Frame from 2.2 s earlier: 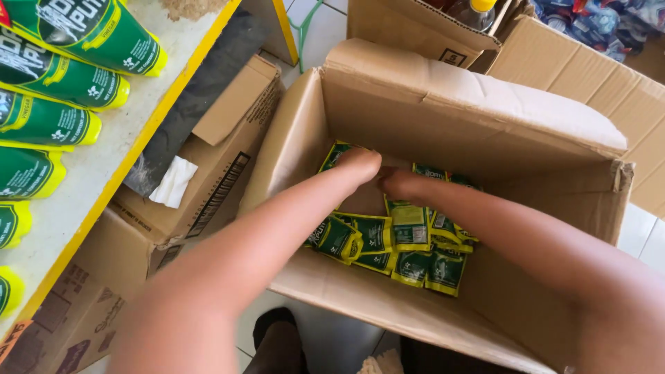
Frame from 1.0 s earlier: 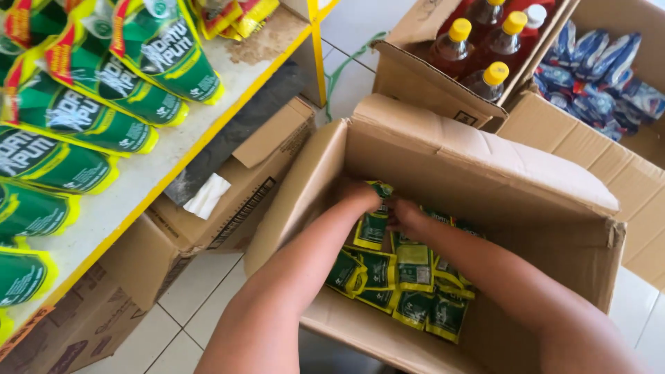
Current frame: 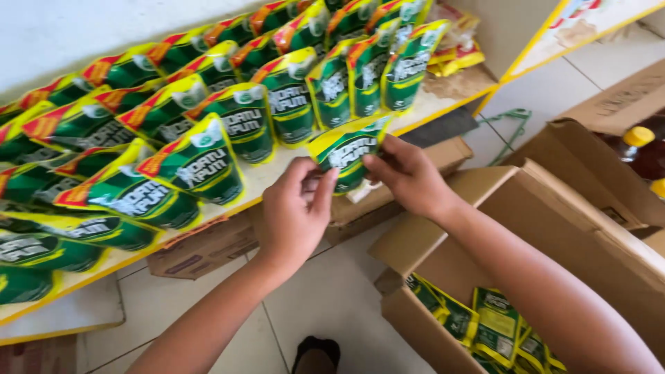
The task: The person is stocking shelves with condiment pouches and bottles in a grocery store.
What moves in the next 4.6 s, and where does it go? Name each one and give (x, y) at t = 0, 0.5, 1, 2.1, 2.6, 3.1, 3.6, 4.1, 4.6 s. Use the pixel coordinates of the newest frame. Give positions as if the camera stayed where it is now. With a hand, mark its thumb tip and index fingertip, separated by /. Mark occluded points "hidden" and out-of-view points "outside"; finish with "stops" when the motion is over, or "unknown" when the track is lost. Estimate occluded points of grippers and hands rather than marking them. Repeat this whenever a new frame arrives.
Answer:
green Datu Puti vinegar pouch: (350, 154) (269, 153) (261, 154) hidden hidden hidden (231, 150) stops
green Datu Puti vinegar pouch: (496, 327) hidden hidden (487, 301) (485, 299) (485, 280) (488, 204) (370, 134) (354, 144)
left hand: (340, 176)/(327, 182) (270, 188)/(248, 172) (292, 190)/(279, 179) (529, 318)/(500, 298) (509, 325)/(492, 317) (498, 275)/(498, 284) (512, 249)/(498, 211) (361, 199)/(343, 160) (313, 184)/(301, 170)
right hand: (366, 164)/(363, 156) (292, 183)/(296, 160) (303, 182)/(299, 152) (499, 301)/(505, 307) (509, 291)/(500, 297) (514, 269)/(495, 280) (511, 266)/(489, 240) (389, 169)/(377, 167) (349, 149)/(342, 153)

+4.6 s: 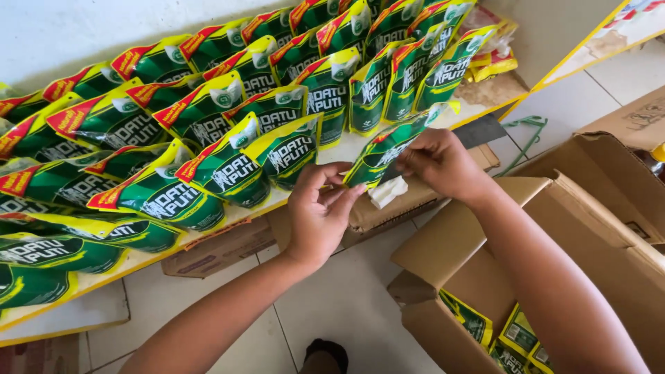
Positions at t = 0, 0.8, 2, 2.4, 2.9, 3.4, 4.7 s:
green Datu Puti vinegar pouch: (390, 149) (342, 135) (330, 139) stops
green Datu Puti vinegar pouch: hidden hidden hidden hidden (489, 311) (473, 275) (538, 192)
left hand: (362, 189)/(351, 174) (367, 198)/(344, 162) (537, 303)/(522, 300) (525, 306)/(515, 306) (514, 285)/(509, 288) (491, 285)/(489, 287) (549, 251)/(541, 230)
right hand: (397, 156)/(388, 159) (364, 145)/(358, 143) (506, 302)/(490, 294) (477, 331)/(470, 309) (508, 302)/(502, 297) (521, 286)/(516, 291) (608, 246)/(582, 216)

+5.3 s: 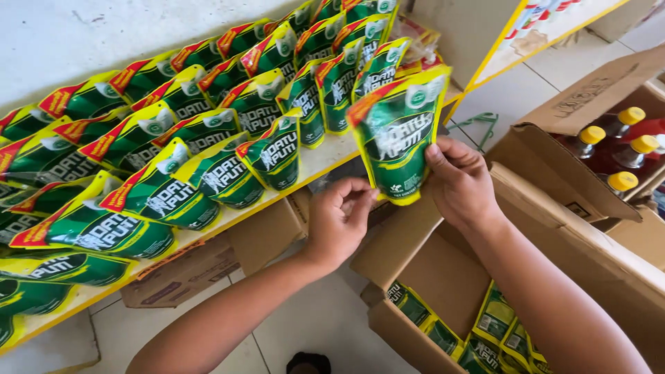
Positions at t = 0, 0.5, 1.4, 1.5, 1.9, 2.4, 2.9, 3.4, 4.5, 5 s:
green Datu Puti vinegar pouch: (400, 135) (354, 133) (320, 134) (320, 134) (308, 138) stops
green Datu Puti vinegar pouch: (410, 305) (410, 305) (410, 305) (410, 305) (410, 305) (410, 305) (400, 292) (406, 294) (503, 202) (529, 189)
left hand: (374, 194)/(372, 192) (331, 183)/(324, 176) (343, 202)/(322, 165) (344, 202)/(321, 165) (380, 210)/(373, 183) (494, 267)/(488, 262) (433, 292)/(426, 306) (435, 291)/(423, 310) (527, 235)/(526, 229) (495, 220)/(494, 188)
right hand: (433, 150)/(423, 145) (360, 136)/(352, 135) (335, 155)/(327, 132) (337, 158)/(331, 136) (388, 170)/(378, 156) (472, 266)/(460, 262) (429, 309)/(425, 309) (441, 308)/(436, 309) (510, 283)/(538, 214) (505, 229)/(492, 210)

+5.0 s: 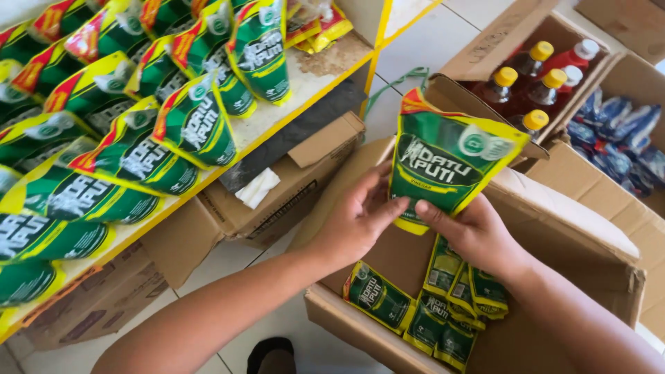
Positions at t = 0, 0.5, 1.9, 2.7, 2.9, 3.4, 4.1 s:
green Datu Puti vinegar pouch: (445, 161) (298, 99) (247, 103) (233, 87) stops
green Datu Puti vinegar pouch: (379, 297) (379, 297) (379, 297) (379, 297) (379, 297) (384, 293) (420, 231)
left hand: (406, 202)/(407, 166) (300, 158)/(270, 127) (298, 178)/(250, 147) (440, 247)/(434, 194) (432, 258)/(409, 236) (383, 268)/(356, 270) (407, 232)/(407, 248)
right hand: (421, 208)/(409, 189) (314, 128)/(314, 103) (263, 138)/(273, 105) (426, 210)/(439, 176) (420, 271)/(413, 239) (396, 292)/(390, 289) (440, 233)/(435, 232)

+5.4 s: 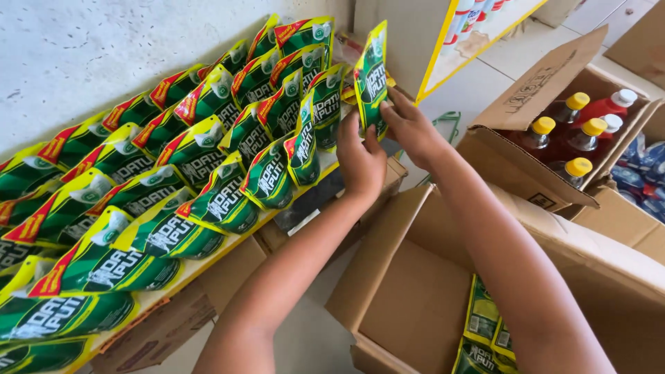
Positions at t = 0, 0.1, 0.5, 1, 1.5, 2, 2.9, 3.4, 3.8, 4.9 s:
green Datu Puti vinegar pouch: (372, 81) (364, 79) (349, 78) (360, 82) (353, 82) (350, 102) stops
green Datu Puti vinegar pouch: (543, 317) (543, 317) (543, 317) (543, 317) (543, 317) (543, 317) (510, 319) (499, 307) (519, 310) (451, 176)
left hand: (372, 130)/(360, 107) (371, 131)/(358, 101) (379, 145)/(359, 107) (380, 157)/(361, 127) (374, 141)/(356, 127) (438, 168)/(443, 150) (502, 310)/(487, 320) (500, 318)/(495, 327) (493, 296)/(490, 302) (477, 218)/(463, 188)
right hand: (382, 106)/(379, 89) (375, 104)/(370, 91) (362, 120)/(358, 96) (368, 127)/(363, 104) (364, 125)/(363, 106) (470, 188)/(460, 174) (515, 361)/(510, 357) (507, 350)/(508, 346) (552, 319)/(536, 324) (454, 241)/(455, 197)

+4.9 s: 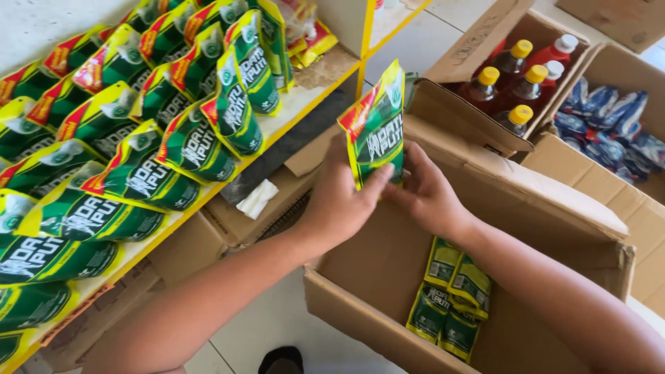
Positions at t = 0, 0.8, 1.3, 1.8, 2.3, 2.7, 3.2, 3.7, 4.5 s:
green Datu Puti vinegar pouch: (376, 127) (287, 58) (291, 48) (288, 93) stops
green Datu Puti vinegar pouch: (471, 286) (471, 286) (471, 286) (471, 286) (471, 286) (463, 263) (478, 275) (471, 246) (339, 42)
left hand: (388, 163)/(374, 136) (266, 81)/(235, 34) (277, 92)/(270, 50) (383, 174)/(378, 171) (454, 236)/(449, 243) (461, 278)/(452, 280) (469, 288)/(468, 290) (458, 253)/(455, 259) (341, 84)/(335, 113)
right hand: (379, 188)/(380, 148) (293, 111)/(297, 71) (288, 116)/(294, 79) (346, 123)/(345, 97) (450, 238)/(442, 230) (471, 286)/(467, 281) (457, 271)/(465, 272) (482, 248)/(472, 244) (355, 130)/(368, 78)

